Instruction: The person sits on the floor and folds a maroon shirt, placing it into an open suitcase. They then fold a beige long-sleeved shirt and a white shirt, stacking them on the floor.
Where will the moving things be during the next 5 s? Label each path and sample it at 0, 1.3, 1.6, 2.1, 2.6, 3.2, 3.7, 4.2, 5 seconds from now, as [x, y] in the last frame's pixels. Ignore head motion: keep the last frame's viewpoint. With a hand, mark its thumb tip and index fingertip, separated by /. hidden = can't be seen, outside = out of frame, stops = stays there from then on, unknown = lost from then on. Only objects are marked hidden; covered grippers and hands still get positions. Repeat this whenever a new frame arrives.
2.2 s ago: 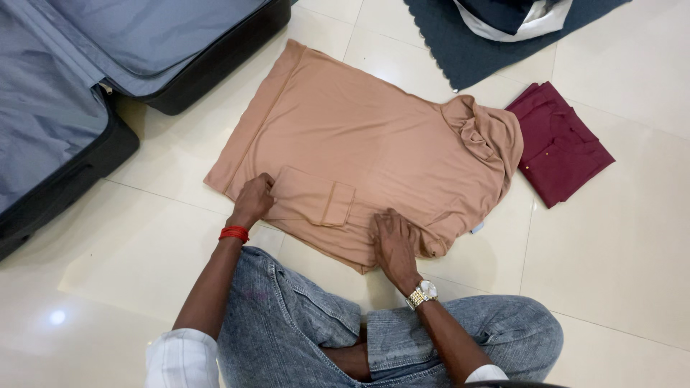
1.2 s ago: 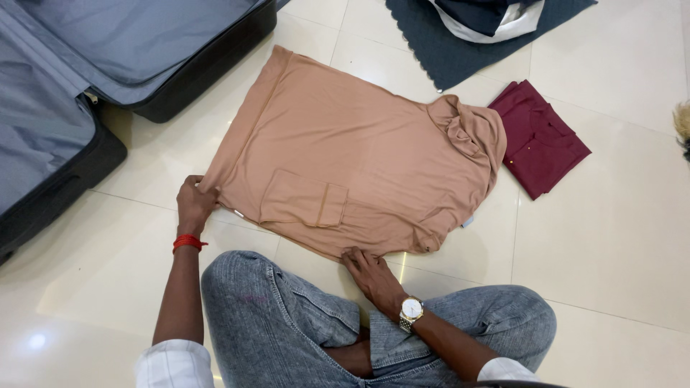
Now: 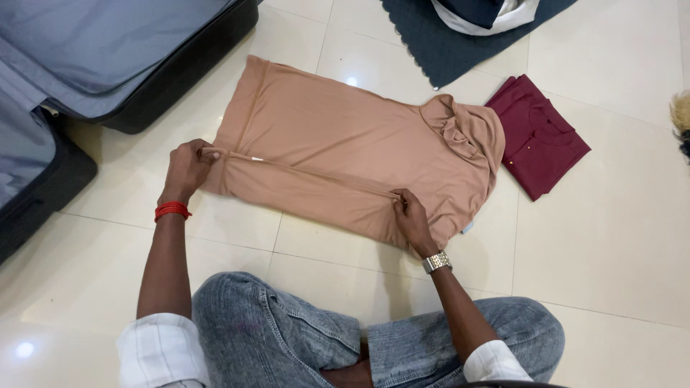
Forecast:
beige long-sleeved shirt: [347, 156] [357, 155] [349, 156] [341, 156] [348, 165] [341, 181] [348, 187] [337, 188] [331, 178]
left hand: [214, 155]/[213, 155] [282, 192]/[281, 163] [270, 185]/[263, 156] [321, 216]/[323, 182] [291, 214]/[310, 196] [286, 221]/[282, 200] [233, 178]/[221, 166] [205, 185]/[189, 176] [254, 136]/[241, 115]
right hand: [396, 202]/[393, 193] [352, 231]/[349, 204] [365, 221]/[365, 197] [377, 223]/[383, 197] [365, 257]/[379, 217] [381, 256]/[380, 240] [423, 193]/[425, 181] [434, 193]/[438, 174] [461, 156]/[473, 137]

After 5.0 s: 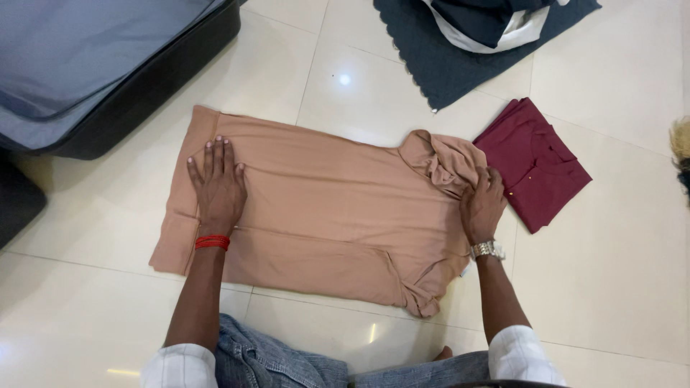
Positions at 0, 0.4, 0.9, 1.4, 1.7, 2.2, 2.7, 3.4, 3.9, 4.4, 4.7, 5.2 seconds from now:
beige long-sleeved shirt: [326, 211] [318, 206] [315, 220] [323, 225] [344, 225] [357, 233] [368, 240] [367, 237] [344, 229] [343, 224] [336, 222] [336, 219]
left hand: [240, 165]/[225, 140] [240, 166]/[226, 139] [275, 181]/[278, 156] [486, 260]/[464, 220] [462, 228]/[473, 208] [529, 160]/[554, 145] [628, 112]/[670, 106] [451, 200]/[478, 191] [301, 271]/[331, 273] [334, 206]/[325, 190] [283, 119]/[271, 121] [237, 109]/[221, 116]
right hand: [464, 189]/[477, 169] [477, 194]/[487, 189] [531, 186]/[534, 185] [487, 194]/[492, 179] [480, 193]/[474, 187] [436, 197]/[423, 191] [457, 190]/[435, 188] [461, 189]/[456, 184] [444, 199]/[448, 190] [438, 204]/[435, 193] [439, 194]/[438, 200] [450, 195]/[453, 197]

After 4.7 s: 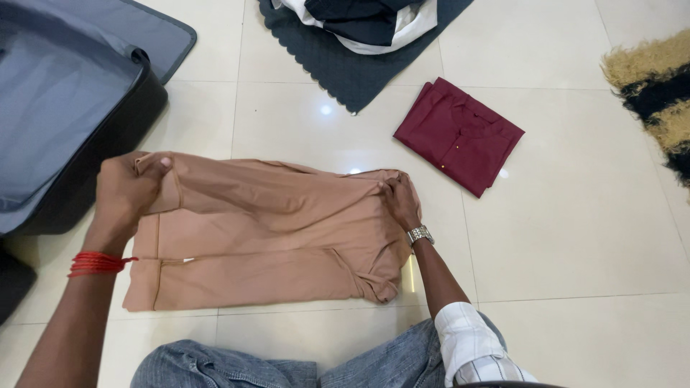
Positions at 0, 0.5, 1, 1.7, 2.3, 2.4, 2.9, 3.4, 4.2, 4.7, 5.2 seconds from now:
beige long-sleeved shirt: [272, 234] [272, 232] [270, 234] [276, 233] [276, 233] [273, 233] [268, 229] [270, 251] [274, 264] stops
left hand: [170, 157]/[167, 162] [149, 161]/[140, 170] [193, 157]/[187, 161] [290, 194]/[289, 187] [247, 195]/[253, 185] [230, 180]/[236, 168] [204, 171]/[211, 161] [176, 222]/[200, 206] [142, 266]/[161, 243] [155, 242]/[153, 232] [157, 217]/[150, 216]
right hand: [381, 184]/[385, 190] [383, 182]/[389, 183] [377, 181]/[384, 173] [339, 199]/[336, 197] [355, 185]/[360, 173] [361, 181]/[367, 165] [374, 181]/[380, 172] [391, 218]/[383, 211] [399, 248]/[385, 240] [365, 240]/[373, 231] [326, 262]/[317, 238]

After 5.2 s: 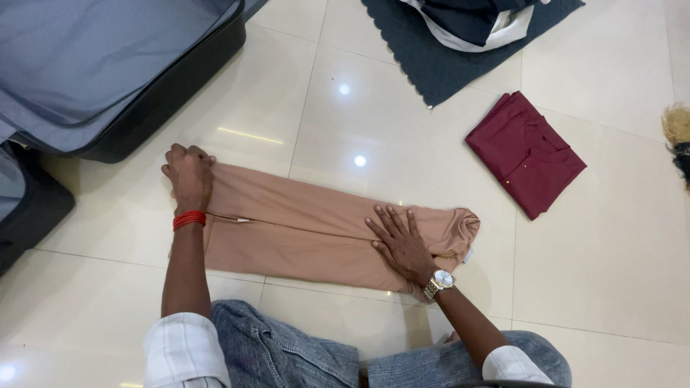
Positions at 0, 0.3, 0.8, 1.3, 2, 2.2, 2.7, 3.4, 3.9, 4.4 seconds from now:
left hand: [211, 159]/[203, 156] [249, 164]/[235, 143] [228, 197]/[221, 169] [318, 231]/[312, 202] [331, 242]/[338, 217] stops
right hand: [373, 244]/[368, 218] [374, 240]/[369, 215] [386, 238]/[379, 215] [472, 230]/[489, 226] [468, 243]/[474, 240] [450, 251]/[463, 245] [448, 266]/[472, 250] [444, 258]/[454, 251] [431, 273]/[430, 264] [453, 250]/[460, 235]

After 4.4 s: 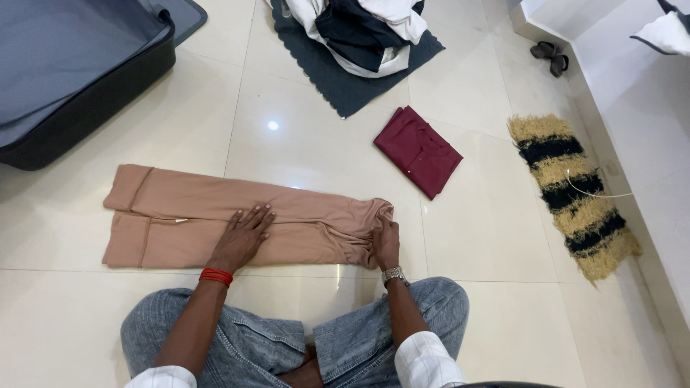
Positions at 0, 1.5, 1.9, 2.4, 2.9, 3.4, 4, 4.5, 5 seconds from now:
beige long-sleeved shirt: [251, 222] [256, 224] [259, 222] [256, 225] [260, 221] [258, 221] [284, 223] [290, 225] [299, 227]
left hand: [267, 234]/[273, 213] [268, 234]/[274, 213] [196, 199]/[194, 191] [143, 211]/[108, 202] [125, 218]/[109, 214] [136, 217]/[113, 219] [208, 213]/[202, 186] [204, 205]/[207, 200] [213, 217]/[197, 216]
right hand: [376, 229]/[380, 216] [378, 223]/[393, 223] [382, 219]/[399, 208] [283, 215]/[283, 197] [193, 231]/[184, 209] [194, 234]/[184, 211] [231, 188]/[216, 193] [242, 195]/[238, 198] [252, 208]/[264, 198]

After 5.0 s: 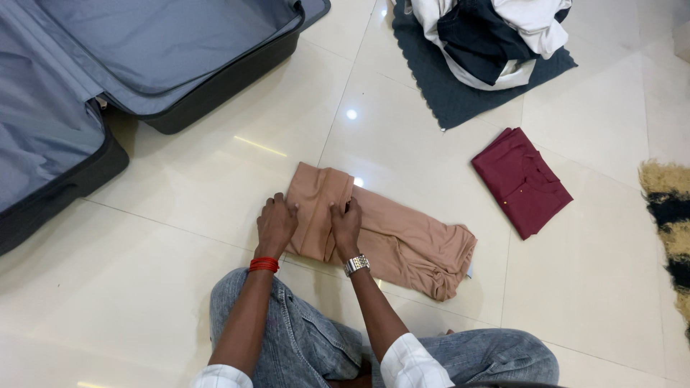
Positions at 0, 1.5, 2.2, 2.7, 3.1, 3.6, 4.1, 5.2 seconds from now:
beige long-sleeved shirt: [374, 233] [406, 236] [415, 246] [418, 245] [433, 222] [376, 245] [381, 248] [384, 248]
left hand: [297, 206]/[283, 201] [417, 245]/[419, 231] [394, 230]/[375, 227] [408, 212]/[386, 215] [465, 240]/[469, 215] [388, 293]/[403, 270] [353, 236]/[360, 210] [363, 205]/[360, 198]
right hand: [333, 204]/[345, 197] [435, 225]/[430, 224] [455, 239]/[456, 249] [448, 237]/[453, 237] [434, 233]/[434, 228] [437, 231]/[413, 228] [409, 226]/[415, 208] [407, 218]/[422, 193]

